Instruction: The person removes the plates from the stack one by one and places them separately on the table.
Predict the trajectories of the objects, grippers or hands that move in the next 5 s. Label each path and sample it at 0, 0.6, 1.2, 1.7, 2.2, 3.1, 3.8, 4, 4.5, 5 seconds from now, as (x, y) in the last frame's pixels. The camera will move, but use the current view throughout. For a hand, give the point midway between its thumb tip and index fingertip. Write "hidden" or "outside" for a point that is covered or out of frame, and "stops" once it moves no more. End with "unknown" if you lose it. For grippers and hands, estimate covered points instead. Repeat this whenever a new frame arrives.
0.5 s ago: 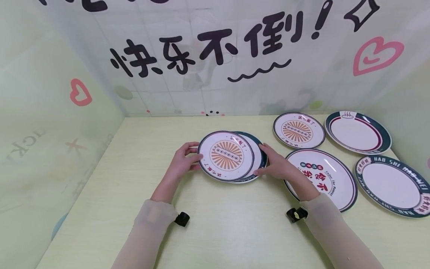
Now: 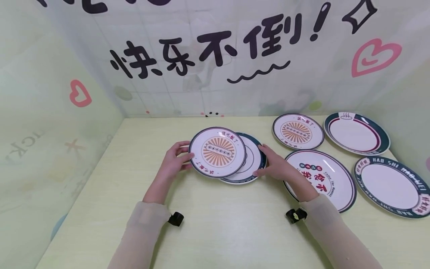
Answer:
small white plate with orange sunburst: (217, 152) (201, 142) (171, 131) (146, 130) (138, 129) stops
left hand: (186, 148) (169, 143) (143, 140) (125, 143) (120, 143) (121, 144) (117, 143) (120, 141) (128, 139) (141, 139)

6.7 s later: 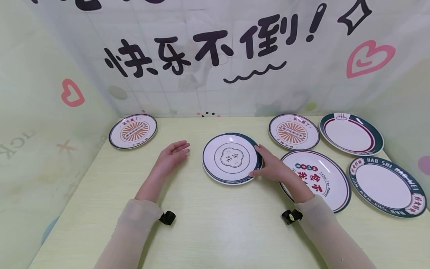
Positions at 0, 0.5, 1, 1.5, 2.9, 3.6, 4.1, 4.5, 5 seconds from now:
left hand: (180, 146) (187, 149) (192, 151) (196, 153) (200, 155) (200, 155) (199, 154) (198, 155) (192, 152)

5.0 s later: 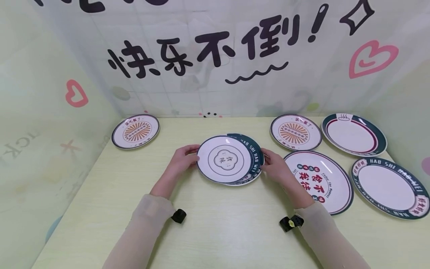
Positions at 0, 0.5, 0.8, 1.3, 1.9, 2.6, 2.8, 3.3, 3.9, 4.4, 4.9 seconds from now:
white plate with flower outline: (224, 159) (219, 158) (211, 151) (202, 138) (191, 131) (186, 130) stops
left hand: (194, 152) (188, 150) (180, 147) (172, 142) (167, 141) (162, 139) (161, 139) (159, 140) (156, 139) (157, 141) (161, 143)

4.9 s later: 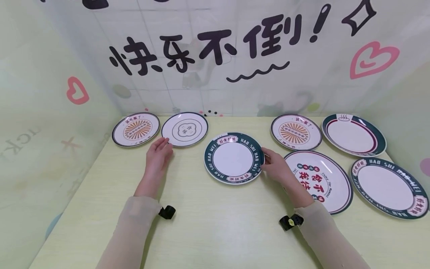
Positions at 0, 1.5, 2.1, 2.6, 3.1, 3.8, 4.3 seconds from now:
left hand: (161, 141) (180, 145) (187, 147) (194, 150) (200, 153) stops

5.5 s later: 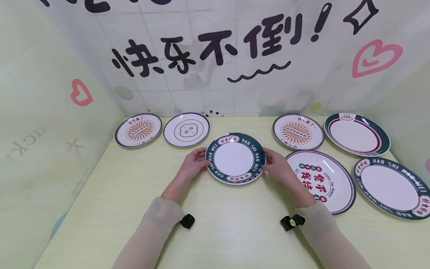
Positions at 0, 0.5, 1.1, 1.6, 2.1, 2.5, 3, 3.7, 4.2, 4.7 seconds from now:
green-rimmed plate with HAO SHI HAO WEI lettering: (235, 158) (234, 158) (230, 159) (225, 158) (221, 157) (218, 159) (206, 160) (174, 165) (157, 169) (154, 168)
left hand: (203, 155) (202, 155) (198, 152) (194, 151) (191, 150) (187, 150) (174, 152) (143, 161) (128, 166) (125, 166)

